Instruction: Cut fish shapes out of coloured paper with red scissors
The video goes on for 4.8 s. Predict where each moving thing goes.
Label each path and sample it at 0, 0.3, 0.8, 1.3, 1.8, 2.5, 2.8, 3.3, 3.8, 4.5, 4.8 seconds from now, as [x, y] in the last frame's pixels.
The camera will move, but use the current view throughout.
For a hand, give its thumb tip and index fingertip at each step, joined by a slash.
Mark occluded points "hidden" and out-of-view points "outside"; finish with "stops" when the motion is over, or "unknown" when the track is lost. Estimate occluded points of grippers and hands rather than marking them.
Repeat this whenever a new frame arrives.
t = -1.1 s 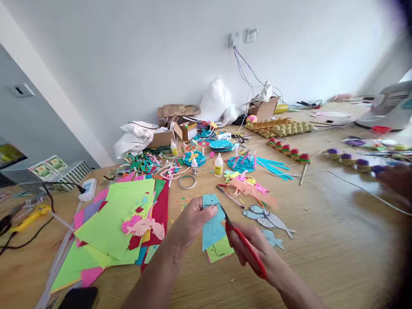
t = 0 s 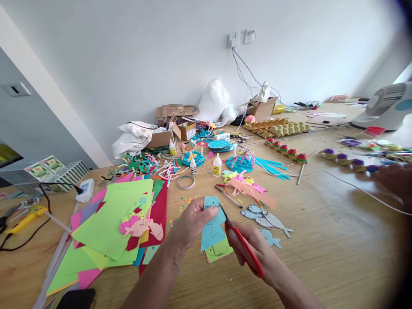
red-handled scissors: [242, 242] [242, 242] [240, 243] [240, 242] [239, 242] [239, 238] [237, 236] [233, 226] [229, 218] [233, 199] [244, 189]
light blue paper with fish outline: [212, 223] [211, 224] [210, 225] [210, 225] [211, 226] [212, 225] [210, 224] [208, 218] [203, 210] [211, 220] [213, 205]
left hand: [221, 208]/[214, 217] [221, 208]/[214, 217] [220, 207]/[212, 216] [221, 207]/[212, 216] [223, 209]/[214, 219] [221, 206]/[214, 215] [219, 204]/[212, 213] [216, 200]/[211, 208] [211, 196]/[206, 204] [220, 216]/[211, 218] [209, 196]/[205, 195]
right hand: [223, 227]/[235, 248] [223, 227]/[236, 248] [222, 228]/[234, 248] [223, 229]/[237, 250] [222, 230]/[237, 249] [223, 225]/[236, 244] [221, 223]/[234, 243] [218, 215]/[228, 233] [218, 208]/[220, 226] [219, 209]/[222, 205] [227, 199]/[232, 194]

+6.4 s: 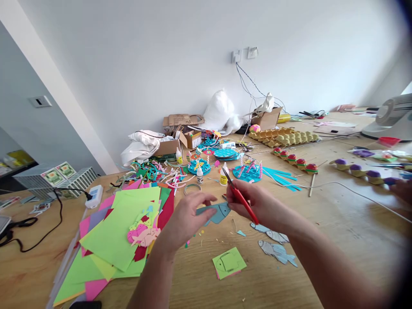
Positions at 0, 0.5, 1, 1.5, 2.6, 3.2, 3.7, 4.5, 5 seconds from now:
red-handled scissors: [239, 196] [245, 197] [245, 199] [247, 230] [248, 239] [250, 239] [251, 240] stops
light blue paper with fish outline: [216, 212] [218, 203] [218, 217] [219, 225] [220, 230] [221, 231] [220, 231] stops
left hand: [215, 208]/[218, 201] [224, 197]/[221, 201] [219, 198]/[215, 206] [218, 201]/[215, 211] [224, 205]/[221, 215] [225, 206]/[221, 215] [226, 208]/[222, 217] [227, 210]/[223, 219] [229, 212]/[224, 221]
right hand: [228, 204]/[232, 204] [225, 202]/[232, 200] [223, 204]/[229, 202] [230, 222]/[240, 241] [227, 227]/[246, 249] [229, 228]/[243, 251] [229, 228]/[247, 249] [230, 230]/[247, 249] [231, 232]/[251, 250]

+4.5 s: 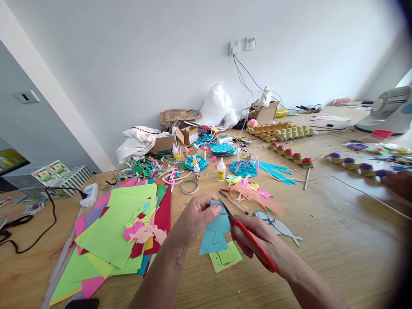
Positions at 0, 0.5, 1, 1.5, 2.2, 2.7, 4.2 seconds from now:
red-handled scissors: [247, 235] [248, 237] [248, 210] [242, 182] [238, 185] [235, 188] [230, 229]
light blue paper with fish outline: [215, 229] [215, 231] [212, 228] [216, 204] [198, 187] [199, 187] [196, 189]
left hand: [223, 206]/[219, 216] [225, 208]/[219, 217] [224, 208]/[217, 217] [209, 195]/[208, 194] [213, 195]/[211, 201] [219, 197]/[215, 205] [212, 196]/[210, 204]
right hand: [225, 226]/[242, 244] [227, 228]/[247, 245] [232, 213]/[239, 220] [227, 193]/[233, 190] [219, 188]/[225, 185] [218, 190]/[224, 190] [215, 217]/[220, 235]

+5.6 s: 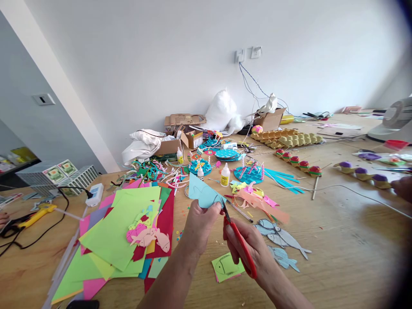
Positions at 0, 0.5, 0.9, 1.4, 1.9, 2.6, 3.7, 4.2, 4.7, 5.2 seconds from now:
light blue paper with fish outline: [205, 193] [206, 194] [207, 193] [207, 192] [207, 193] [211, 195] [212, 196] [213, 197] [214, 199] [218, 200]
left hand: [220, 203]/[222, 209] [221, 204]/[223, 213] [223, 204]/[226, 211] [222, 205]/[227, 212] [221, 203]/[218, 212] [223, 205]/[220, 214] [223, 205]/[219, 214] [223, 205]/[219, 215] [224, 207]/[218, 215] [229, 209]/[224, 217]
right hand: [221, 223]/[230, 244] [225, 226]/[229, 246] [224, 225]/[234, 246] [224, 224]/[235, 246] [223, 225]/[235, 247] [226, 228]/[240, 249] [227, 231]/[240, 252] [227, 231]/[240, 251] [227, 231]/[242, 253] [231, 229]/[244, 251]

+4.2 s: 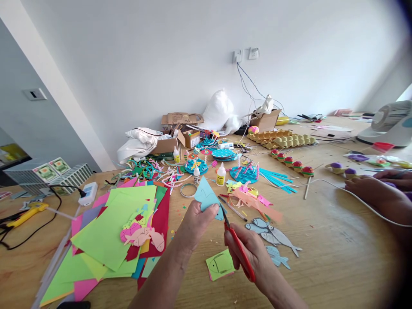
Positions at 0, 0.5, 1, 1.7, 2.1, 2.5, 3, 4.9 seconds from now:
red-handled scissors: [236, 241] [235, 241] [237, 240] [236, 236] [235, 234] [269, 204] [251, 192] [310, 229]
light blue paper with fish outline: [208, 197] [208, 198] [212, 199] [212, 199] [206, 196] [215, 200] [222, 207] [202, 192]
left hand: [217, 204]/[213, 214] [218, 206]/[213, 214] [223, 208]/[218, 216] [222, 207]/[217, 213] [218, 201]/[213, 207] [221, 211]/[219, 207] [221, 212]/[221, 214] [209, 199]/[210, 195]
right hand: [221, 230]/[233, 250] [221, 230]/[235, 252] [224, 228]/[237, 249] [225, 223]/[227, 245] [228, 220]/[226, 245] [244, 207]/[247, 201] [229, 200]/[234, 191] [254, 232]/[248, 218]

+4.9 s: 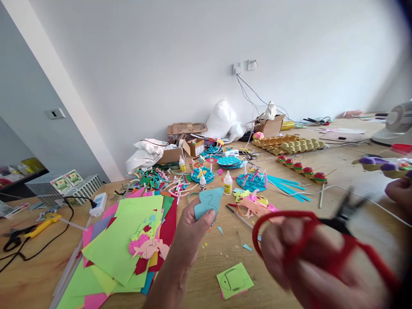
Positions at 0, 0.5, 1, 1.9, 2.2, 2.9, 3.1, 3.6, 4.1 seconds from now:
red-handled scissors: [322, 240] [252, 203] [240, 251] [239, 250] [239, 250] [242, 250] [242, 250] [247, 255] [251, 261]
light blue paper with fish outline: [209, 203] [219, 209] [210, 202] [216, 206] [217, 206] [219, 208] [220, 208] [222, 210] [224, 214]
left hand: [216, 210]/[217, 205] [226, 217]/[230, 208] [218, 213]/[216, 218] [225, 216]/[224, 216] [225, 216]/[227, 214] [229, 217]/[230, 218] [228, 218]/[231, 216] [229, 222]/[230, 222] [228, 226]/[232, 227]
right hand: [264, 243]/[257, 229] [229, 203]/[237, 202] [223, 237]/[231, 257] [222, 235]/[227, 257] [223, 235]/[228, 256] [226, 235]/[231, 258] [227, 236]/[233, 260] [230, 240]/[240, 263] [228, 246]/[250, 269]

